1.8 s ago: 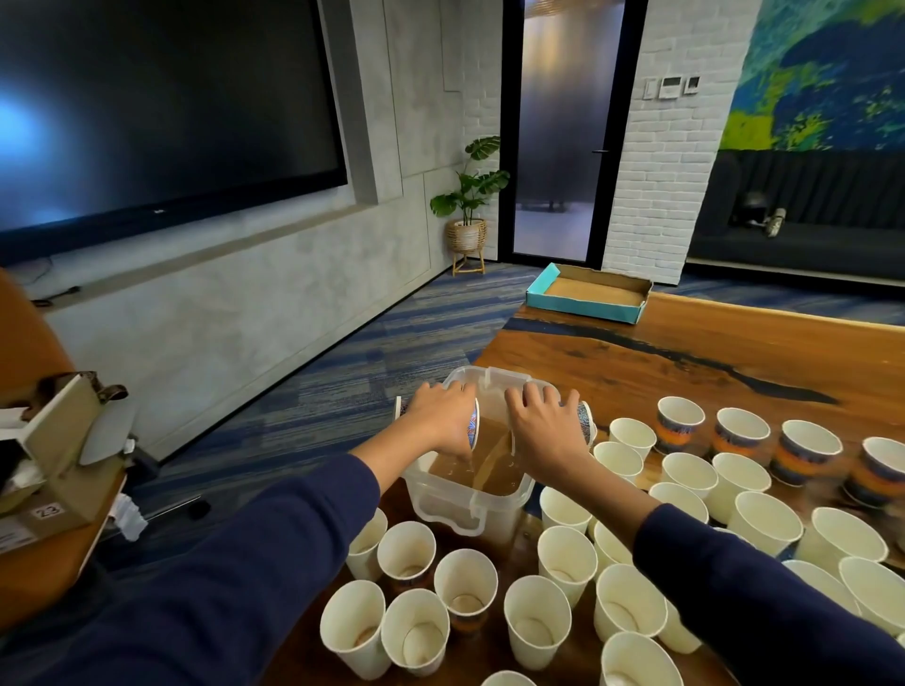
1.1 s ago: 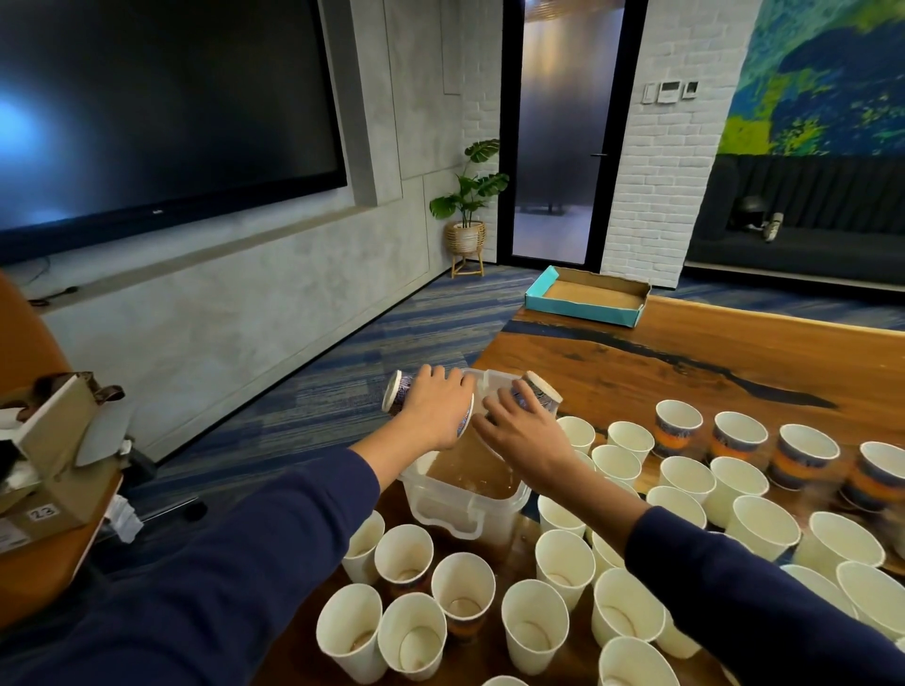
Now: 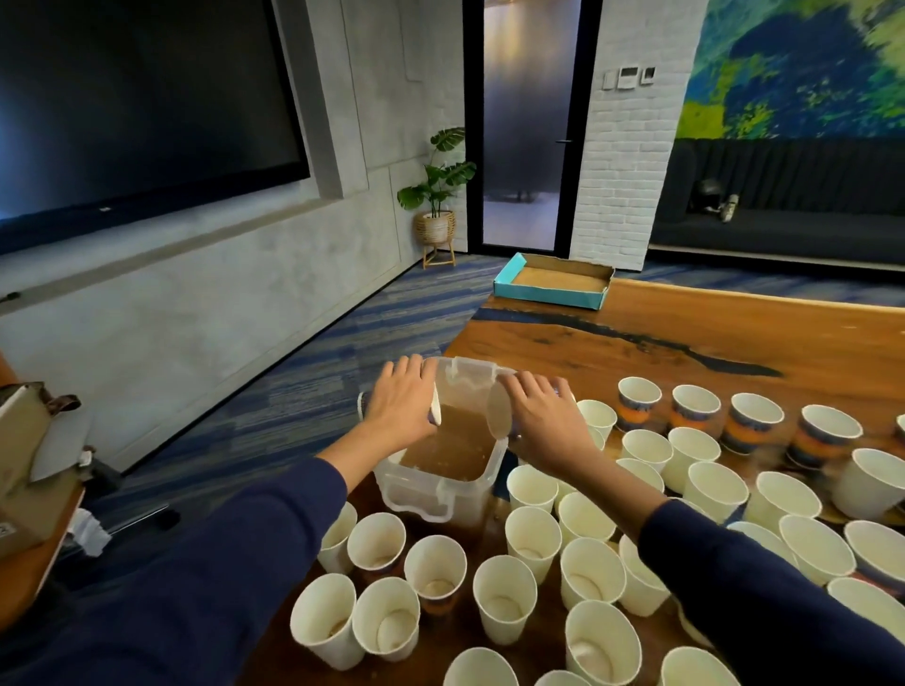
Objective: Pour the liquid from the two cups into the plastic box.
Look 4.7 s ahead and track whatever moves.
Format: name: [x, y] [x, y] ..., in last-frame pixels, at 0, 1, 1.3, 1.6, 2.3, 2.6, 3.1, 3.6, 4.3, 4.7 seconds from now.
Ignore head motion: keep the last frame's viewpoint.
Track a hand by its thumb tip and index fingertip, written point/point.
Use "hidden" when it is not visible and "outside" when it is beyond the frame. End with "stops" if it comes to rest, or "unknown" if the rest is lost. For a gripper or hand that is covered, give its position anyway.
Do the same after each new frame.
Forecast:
blue and orange paper cup: [403, 407] [768, 421] [785, 413] [771, 430] [769, 464] stops
blue and orange paper cup: [520, 410] outside outside [871, 468] [841, 498] stops
blue and orange paper cup: [751, 421] [751, 421] [751, 421] [751, 421] [751, 421] [751, 421] [753, 422] [771, 414] [784, 335] [609, 346]
white paper cup: [867, 481] [867, 481] [867, 481] [867, 481] [867, 481] [867, 481] [868, 482] [890, 472] [857, 365] [695, 349]
left hand: [437, 417]/[437, 355] [787, 454]/[765, 375] [824, 441]/[778, 381] [808, 448]/[762, 397] [802, 440]/[752, 406] [792, 433]/[746, 394] [779, 431]/[730, 388] [800, 419]/[760, 380] [823, 325]/[762, 302] [646, 326]/[596, 300]
right hand: [501, 430]/[492, 368] outside [895, 478]/outside [848, 471]/[877, 429] [839, 462]/[858, 418] [859, 478]/[876, 442] [852, 474]/[882, 447] [875, 466]/outside [853, 354]/outside [679, 345]/[729, 286]

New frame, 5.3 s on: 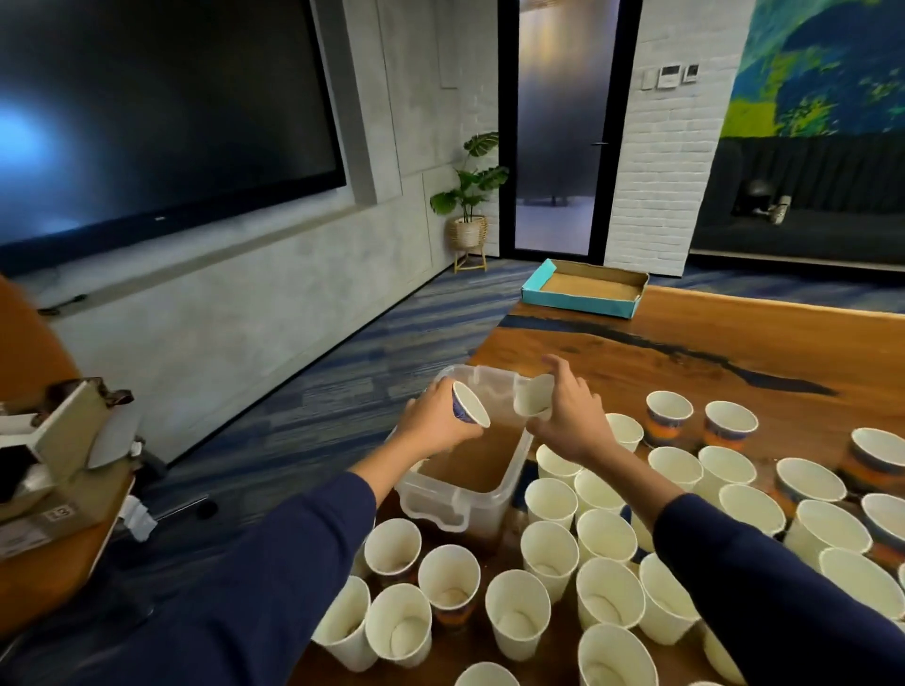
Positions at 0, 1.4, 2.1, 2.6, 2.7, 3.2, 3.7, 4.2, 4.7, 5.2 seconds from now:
blue and orange paper cup: [455, 412] [412, 419] [405, 417] [400, 398] [403, 398] [403, 379] [402, 377] [411, 383] [562, 397] [755, 408]
white paper cup: [544, 399] [525, 421] [510, 405] [521, 378] [508, 382] [508, 376] [513, 376] [528, 382] [695, 407] outside
left hand: [486, 429]/[458, 384] [442, 446]/[447, 392] [430, 441]/[441, 398] [425, 426]/[437, 380] [422, 427]/[438, 385] [425, 403]/[439, 359] [422, 405]/[439, 362] [439, 407]/[448, 359] [593, 406]/[564, 335] [780, 431]/[745, 360]
right hand: [516, 420]/[541, 356] [503, 437]/[477, 386] [499, 458]/[467, 422] [498, 430]/[468, 394] [520, 459]/[480, 419] [494, 430]/[458, 394] [514, 448]/[475, 409] [499, 415]/[468, 378] [658, 418]/[694, 352] outside

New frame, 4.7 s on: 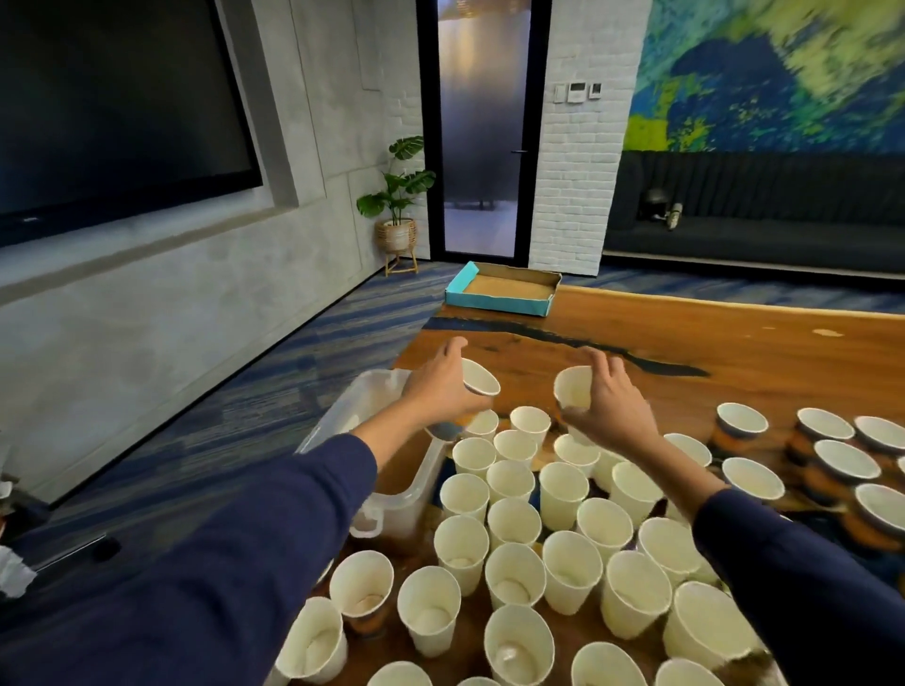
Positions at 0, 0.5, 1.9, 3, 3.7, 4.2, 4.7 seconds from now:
blue and orange paper cup: [464, 395] [630, 392] [687, 422] stops
white paper cup: [580, 395] [803, 423] [802, 504] stops
blue and orange paper cup: [623, 411] [623, 411] [623, 411] [625, 411] [638, 394] [595, 350] [439, 374]
blue and orange paper cup: [737, 429] [737, 429] [737, 429] [730, 432] [720, 400] [645, 350] [505, 358]
left hand: [494, 400]/[467, 335] [653, 411]/[626, 350] [703, 424]/[671, 394] [641, 419]/[612, 380] [657, 390]/[620, 357] [610, 341]/[568, 319] [465, 362]/[426, 333]
right hand: [552, 407]/[580, 346] [765, 430]/[805, 389] [742, 443]/[757, 418] [716, 428]/[749, 396] [711, 395]/[738, 366] [633, 340]/[670, 299] [482, 365]/[515, 304]

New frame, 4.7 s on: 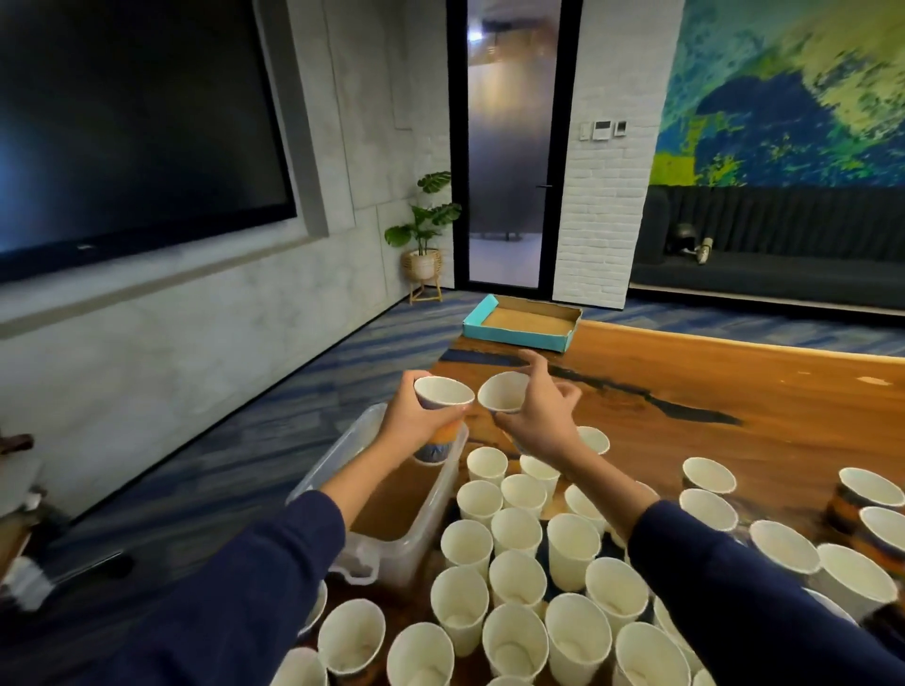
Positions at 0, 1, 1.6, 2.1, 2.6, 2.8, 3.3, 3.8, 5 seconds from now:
blue and orange paper cup: [440, 416] [306, 465] [305, 445] [304, 437] [314, 445] [310, 441] [392, 430] [597, 493] [686, 671]
blue and orange paper cup: [509, 402] [440, 453] [440, 445] [422, 441] [428, 433] [439, 428] [495, 435] [737, 480] outside
left hand: [466, 405]/[429, 373] [357, 477]/[352, 418] [344, 466]/[359, 410] [336, 460]/[358, 412] [336, 478]/[366, 436] [333, 473]/[354, 434] [417, 450]/[408, 371] [624, 511]/[609, 427] outside/[683, 590]
right hand: [483, 409]/[519, 347] [406, 465]/[401, 401] [406, 468]/[383, 412] [414, 488]/[370, 460] [471, 529]/[417, 490] [463, 527]/[413, 478] [478, 443]/[484, 378] [702, 497]/[733, 441] [853, 605]/[894, 538]

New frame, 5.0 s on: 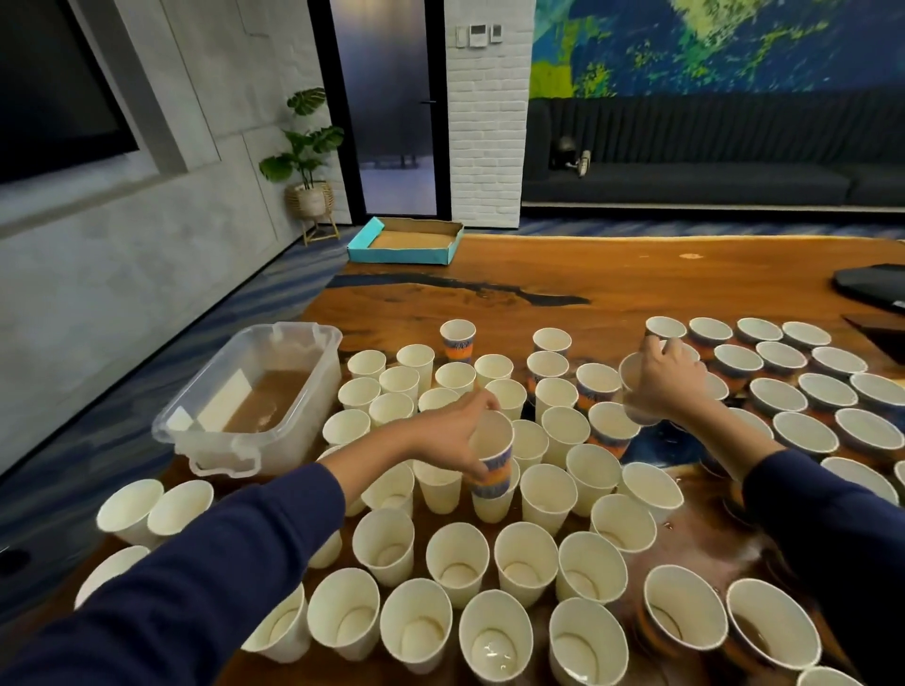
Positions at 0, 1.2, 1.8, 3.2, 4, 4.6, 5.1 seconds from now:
blue and orange paper cup: [489, 453] [696, 549] hidden [687, 553] stops
blue and orange paper cup: [641, 382] [707, 467] stops
blue and orange paper cup: [768, 629] [768, 629] [768, 629] [766, 532] [364, 349] [182, 395] [166, 386]
blue and orange paper cup: [827, 677] [827, 677] [827, 677] [836, 614] [392, 358] [248, 363] [244, 370]
left hand: [494, 475]/[499, 407] [689, 573]/[713, 494] [752, 622]/[756, 548] [781, 561]/[784, 474] [387, 330]/[366, 318] [224, 395]/[199, 366] [207, 401]/[190, 354]
right hand: [616, 394]/[644, 343] [681, 472]/[696, 416] [759, 513]/[764, 494] [803, 635]/[807, 531] [390, 345]/[443, 293] [248, 387]/[263, 311] [234, 393]/[247, 317]

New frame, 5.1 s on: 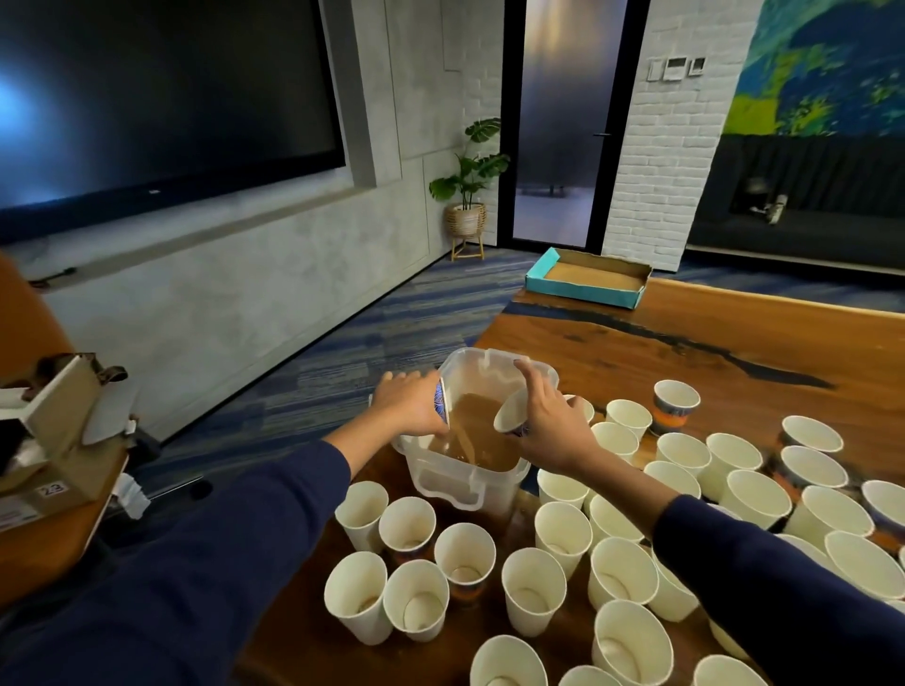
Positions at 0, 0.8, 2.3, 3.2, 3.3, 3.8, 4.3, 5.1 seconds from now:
blue and orange paper cup: [417, 402] [418, 411] [425, 373] [674, 449] [716, 457] [880, 509] outside outside
blue and orange paper cup: [526, 414] [533, 426] [542, 391] [844, 494] [891, 509] outside outside outside
left hand: [452, 426]/[438, 374] [444, 438]/[452, 388] [439, 402]/[457, 364] [702, 477]/[670, 382] [736, 490]/[708, 395] outside/[859, 445] outside outside
right hand: [492, 428]/[514, 352] [488, 449]/[471, 377] [537, 464]/[502, 413] [800, 517]/[835, 435] [847, 528]/[890, 450] outside outside outside

